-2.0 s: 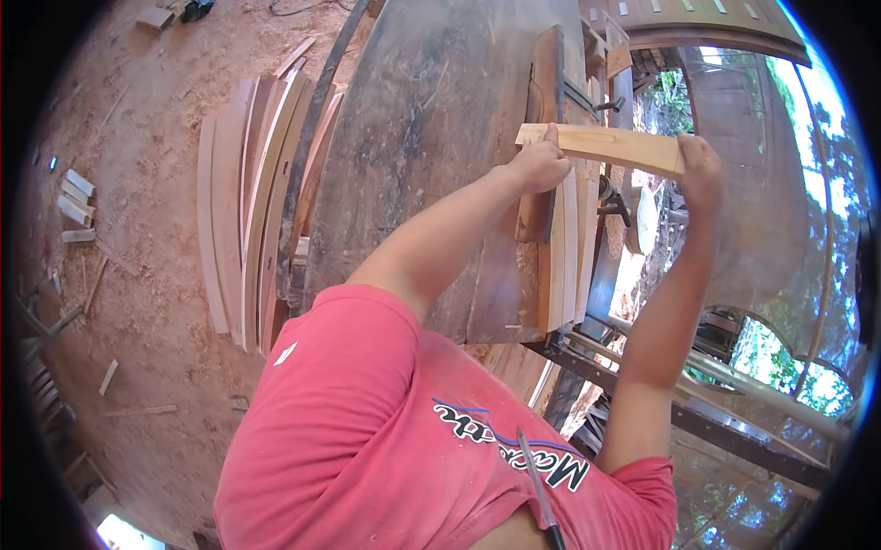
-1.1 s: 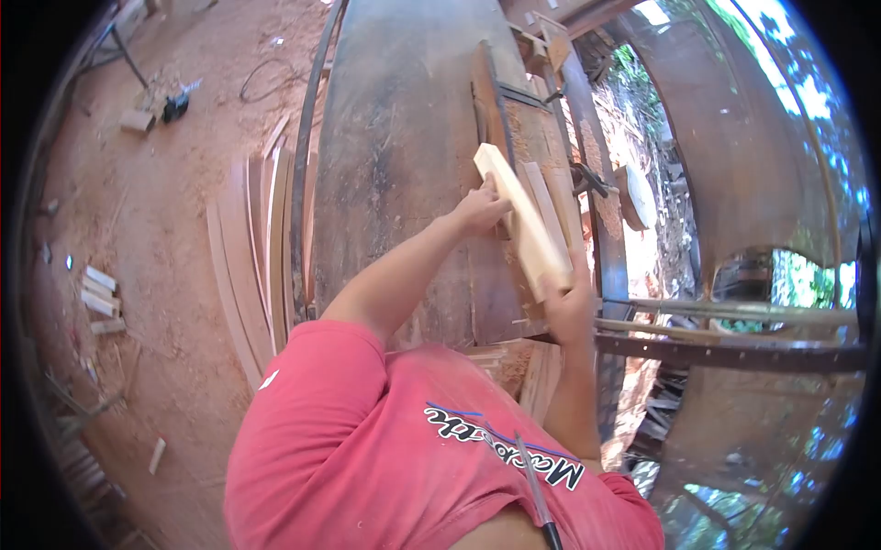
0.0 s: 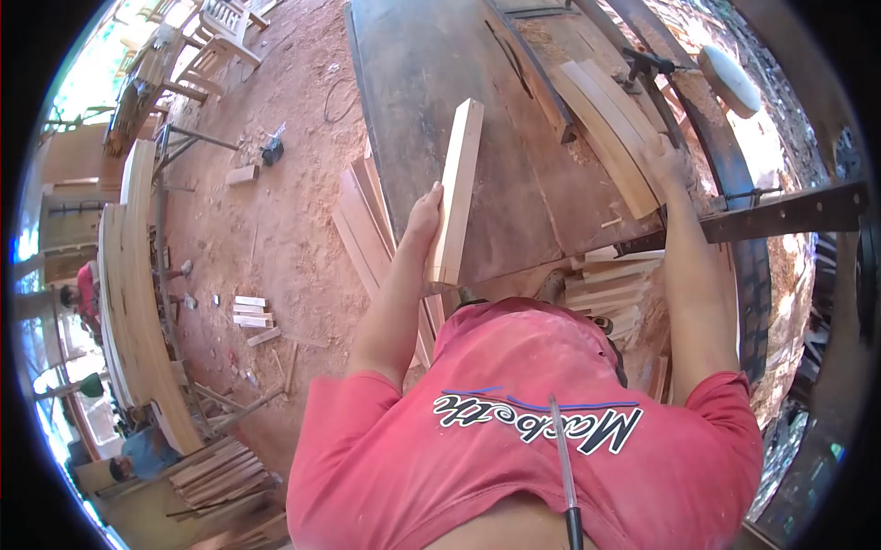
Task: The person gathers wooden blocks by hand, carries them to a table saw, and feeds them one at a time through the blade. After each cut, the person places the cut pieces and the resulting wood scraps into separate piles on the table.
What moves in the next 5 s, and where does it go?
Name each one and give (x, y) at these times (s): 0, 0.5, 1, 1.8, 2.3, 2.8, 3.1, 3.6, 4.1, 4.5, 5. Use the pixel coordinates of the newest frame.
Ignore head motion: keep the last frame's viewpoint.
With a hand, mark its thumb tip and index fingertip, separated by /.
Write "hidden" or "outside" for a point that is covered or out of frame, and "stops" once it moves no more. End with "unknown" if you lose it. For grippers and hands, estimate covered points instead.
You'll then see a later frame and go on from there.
pale wooden block: (456, 190) (455, 192) (619, 187) (600, 378) hidden hidden hidden hidden hidden hidden hidden
pale wooden block: (630, 113) (630, 113) (630, 113) (617, 133) (624, 135) (610, 155) (523, 182) (526, 168) (548, 187) (568, 171) (564, 156)
left hand: (437, 186)/(453, 199) (442, 185)/(460, 195) (612, 225)/(612, 224) (638, 226)/(634, 193) (647, 212)/(642, 190) (592, 187)/(582, 160) (524, 155)/(516, 154) (522, 153)/(511, 140) (455, 118)/(470, 128) (552, 172)/(534, 140) (559, 153)/(553, 166)
right hand: (641, 147)/(662, 138) (624, 157)/(633, 141) (610, 299)/(617, 261) (592, 391)/(588, 396) (658, 258)/(656, 244) (646, 249)/(636, 229) (575, 258)/(586, 236) (544, 258)/(569, 213) (578, 273)/(585, 240) (579, 258)/(603, 219) (573, 240)/(584, 197)

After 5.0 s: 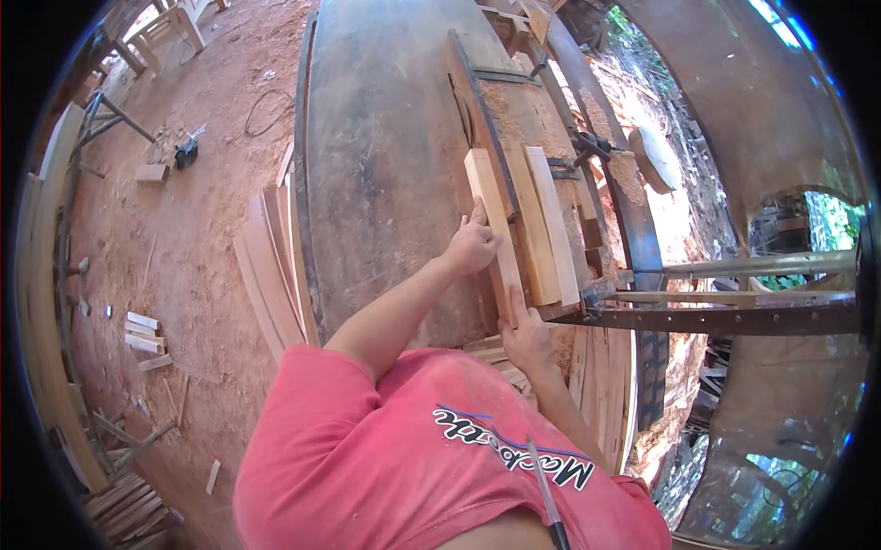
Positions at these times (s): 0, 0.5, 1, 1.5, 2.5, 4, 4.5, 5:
pale wooden block: (497, 234) (491, 220) (487, 209) (485, 203) (507, 133) (503, 256) (496, 234) (488, 207)
left hand: (499, 237)/(488, 246) (497, 224)/(490, 233) (494, 213)/(489, 221) (493, 208)/(487, 213) (490, 152)/(492, 164) (473, 268)/(470, 254) (496, 229)/(489, 231) (487, 203)/(487, 208)
right hand: (503, 324)/(519, 285) (502, 311)/(516, 271) (499, 298)/(513, 259) (497, 290)/(510, 250) (560, 111)/(565, 113) (512, 342)/(531, 312) (502, 324)/(520, 291) (500, 296)/(517, 263)

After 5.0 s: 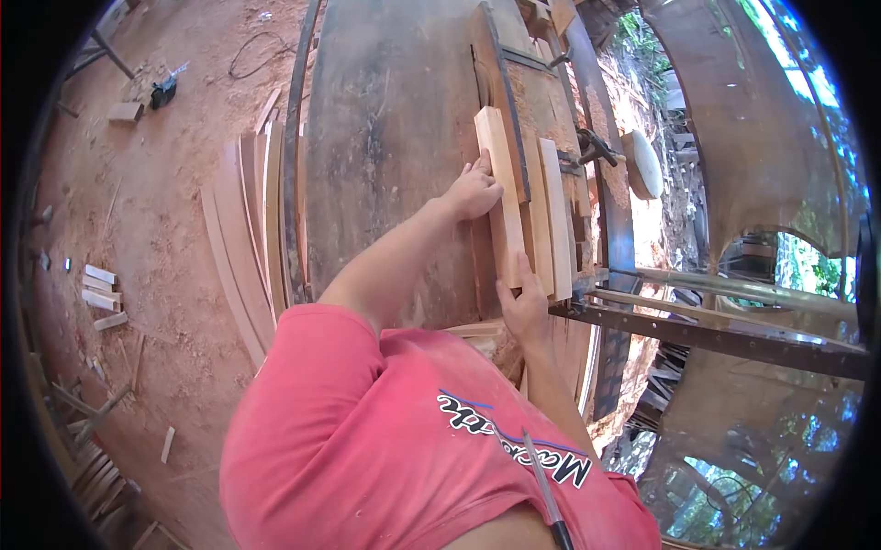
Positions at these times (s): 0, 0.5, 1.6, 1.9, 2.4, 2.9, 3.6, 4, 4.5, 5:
pale wooden block: (504, 192) (521, 179) (544, 76) (526, 194) (574, 295) (503, 217) (501, 198) (500, 189) (512, 185) (538, 137)
left hand: (499, 186)/(493, 190) (501, 171)/(495, 180) (518, 120)/(515, 129) (496, 209)/(491, 203) (557, 308)/(565, 279) (498, 218)/(477, 214) (504, 201)/(495, 207) (504, 190)/(494, 194) (503, 180)/(497, 185) (516, 149)/(511, 159)
right hand: (502, 283)/(523, 253) (547, 254)/(563, 226) (602, 32)/(616, 23) (546, 265)/(576, 231) (648, 362)/(649, 329) (501, 301)/(519, 281) (498, 285)/(515, 251) (498, 273)/(515, 240) (522, 264)/(537, 234) (598, 150)/(601, 146)

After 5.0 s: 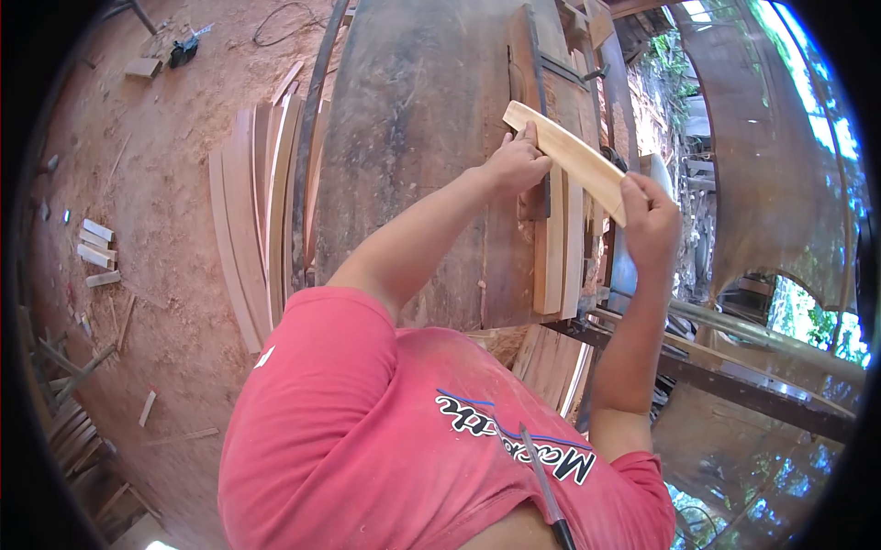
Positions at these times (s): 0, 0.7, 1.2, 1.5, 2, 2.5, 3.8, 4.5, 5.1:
pale wooden block: (570, 155) (583, 89) (549, 189) (529, 244) (554, 296) (534, 368) hidden hidden hidden
pale wooden block: (573, 245) (573, 245) (573, 245) (573, 245) (573, 245) (573, 245) (569, 243) (567, 237) (485, 250)
left hand: (544, 163)/(535, 171) (554, 130)/(549, 143) (529, 196)/(522, 189) (506, 246)/(505, 234) (528, 288)/(553, 279) (516, 375)/(529, 367) (522, 326)/(523, 304) (498, 284)/(493, 287) (497, 227)/(500, 230)
right hand: (631, 182)/(632, 176) (640, 45)/(639, 53) (574, 259)/(588, 243) (525, 325)/(548, 303) (611, 361)/(590, 342) (538, 423)/(532, 401) (578, 341)/(587, 324) (592, 288)/(574, 284) (535, 310)/(502, 311)

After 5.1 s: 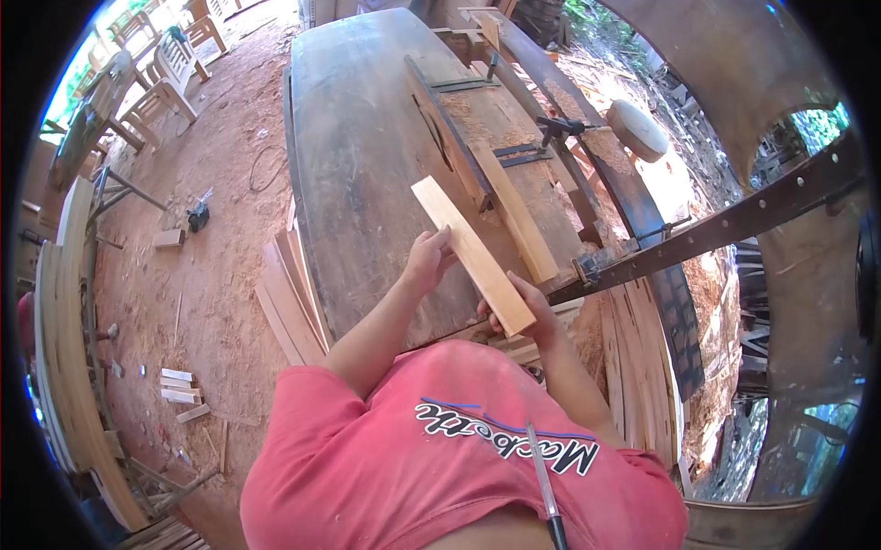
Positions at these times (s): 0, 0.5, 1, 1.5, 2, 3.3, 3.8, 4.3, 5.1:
pale wooden block: (475, 256) (432, 248) (448, 243) (470, 237) (481, 227) (481, 207) (481, 206) (499, 165) (487, 93)
left hand: (445, 223)/(456, 227) (400, 219)/(437, 215) (443, 223)/(447, 229) (476, 230)/(467, 233) (474, 220)/(468, 221) (465, 194)/(465, 202) (463, 192)/(463, 201) (451, 159)/(459, 164) (446, 130)/(457, 134)
right hand: (513, 272)/(483, 287) (507, 261)/(518, 234) (500, 262)/(510, 236) (496, 306)/(510, 273) (501, 300)/(506, 265) (489, 266)/(492, 234) (489, 266)/(492, 233) (492, 159)/(499, 145) (451, 27)/(463, 25)

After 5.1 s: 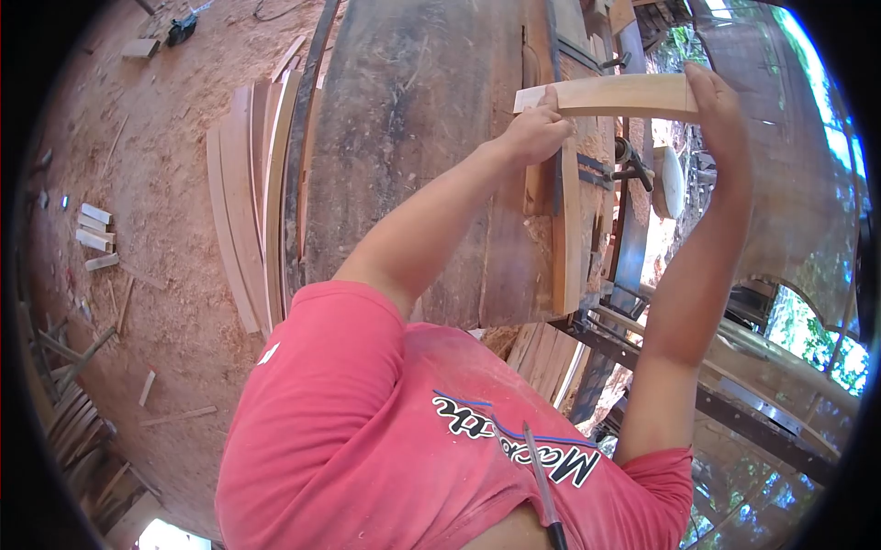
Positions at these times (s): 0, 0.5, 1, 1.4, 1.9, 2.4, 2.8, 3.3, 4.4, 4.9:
pale wooden block: (608, 96) (609, 79) (533, 223) (586, 320) (522, 239) (526, 230) (526, 219) (529, 206) (589, 180) (606, 113)
left hand: (567, 125)/(567, 129) (567, 121)/(562, 119) (511, 213)/(507, 205) (562, 329)/(575, 313) (527, 229)/(510, 230) (523, 244)/(509, 245) (528, 232)/(517, 233) (530, 220)/(517, 217) (560, 172)/(550, 172) (580, 140)/(573, 145)
right hand: (695, 69)/(690, 64) (684, 38)/(677, 39) (524, 312)/(548, 286) (642, 403)/(640, 365) (502, 323)/(521, 298) (504, 325)/(530, 292) (506, 311)/(532, 278) (508, 297)/(536, 264) (634, 241)/(641, 227) (699, 101)/(695, 109)

